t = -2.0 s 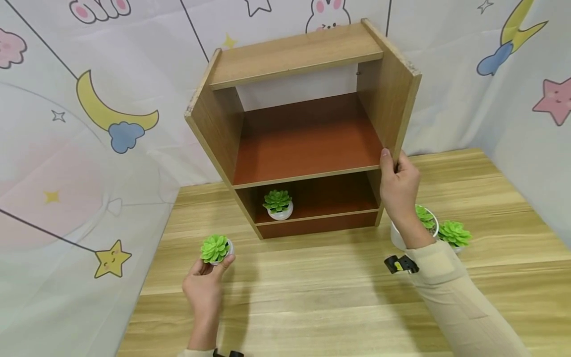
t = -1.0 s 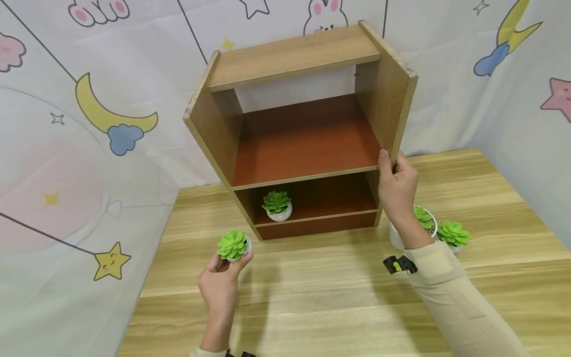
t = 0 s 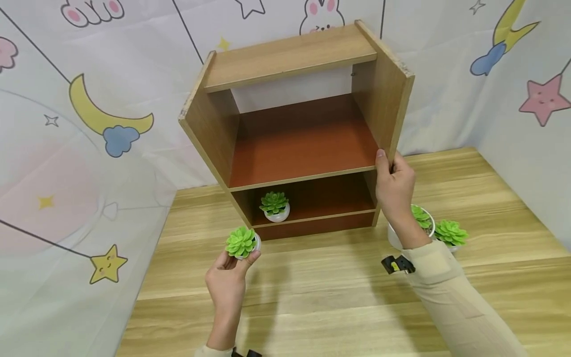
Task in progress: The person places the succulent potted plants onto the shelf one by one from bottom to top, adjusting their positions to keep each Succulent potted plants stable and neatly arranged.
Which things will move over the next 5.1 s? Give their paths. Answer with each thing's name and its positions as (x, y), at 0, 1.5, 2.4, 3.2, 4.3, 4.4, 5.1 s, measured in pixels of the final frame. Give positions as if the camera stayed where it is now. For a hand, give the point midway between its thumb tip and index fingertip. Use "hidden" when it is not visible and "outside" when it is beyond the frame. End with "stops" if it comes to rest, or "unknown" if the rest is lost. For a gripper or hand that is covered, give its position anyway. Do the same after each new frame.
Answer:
small green succulent in round white pot: (243, 244) (263, 240) (268, 235) (278, 230) (297, 220) (299, 219) (307, 213)
left hand: (246, 242) (264, 239) (268, 235) (277, 228) (297, 219) (298, 219) (307, 213)
right hand: (371, 158) (372, 160) (372, 161) (372, 161) (374, 147) stops

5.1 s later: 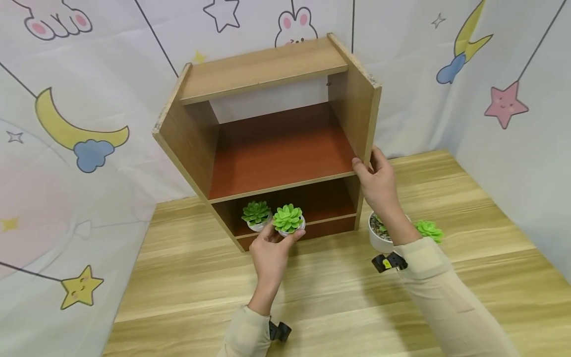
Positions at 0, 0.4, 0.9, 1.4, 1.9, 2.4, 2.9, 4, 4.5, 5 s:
small green succulent in round white pot: (289, 220) (294, 217) (300, 212) (302, 209) (305, 206) (313, 202) stops
left hand: (289, 220) (294, 218) (300, 214) (301, 210) (303, 207) (312, 203) stops

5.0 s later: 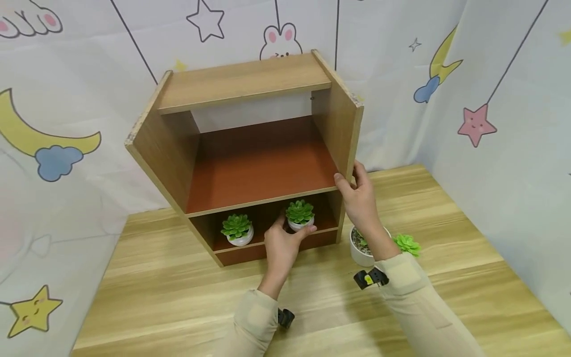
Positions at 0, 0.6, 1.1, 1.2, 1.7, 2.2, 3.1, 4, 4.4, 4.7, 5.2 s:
left hand: (296, 215) (292, 216) (292, 218) (291, 218) (291, 219) (287, 222) (279, 222) (261, 230) (240, 229) (230, 228) (203, 228)

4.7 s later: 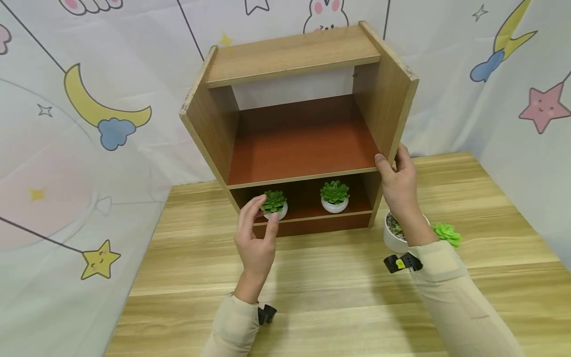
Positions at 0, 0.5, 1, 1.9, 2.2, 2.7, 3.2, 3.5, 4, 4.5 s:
left hand: (268, 204) (245, 202) (216, 186) (226, 163) stops

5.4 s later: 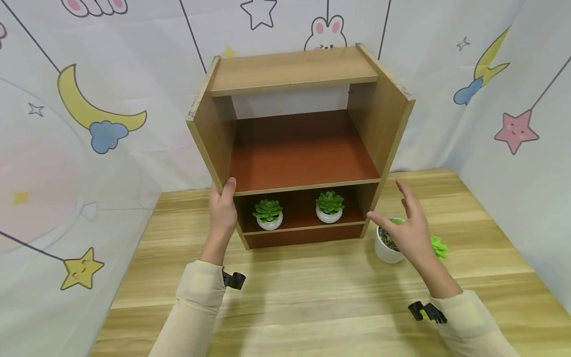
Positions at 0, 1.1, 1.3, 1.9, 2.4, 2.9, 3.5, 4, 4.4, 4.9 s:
right hand: (376, 196) (403, 227) (408, 231) (424, 237) (430, 242) (425, 248) stops

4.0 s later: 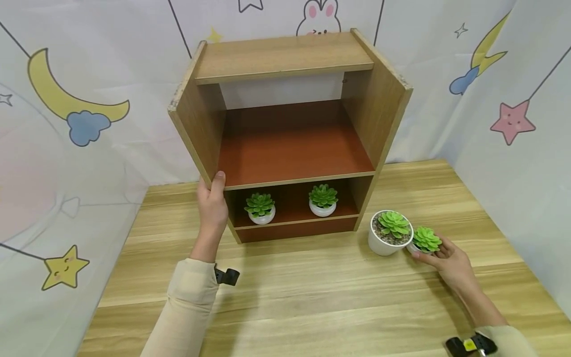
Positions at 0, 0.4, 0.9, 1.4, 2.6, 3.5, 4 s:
small green succulent in round white pot: (425, 242) (424, 242) (425, 243) (425, 243) (435, 237) (432, 227) (430, 226)
right hand: (416, 240) (415, 240) (414, 240) (415, 241) (423, 235) (420, 225) (416, 223)

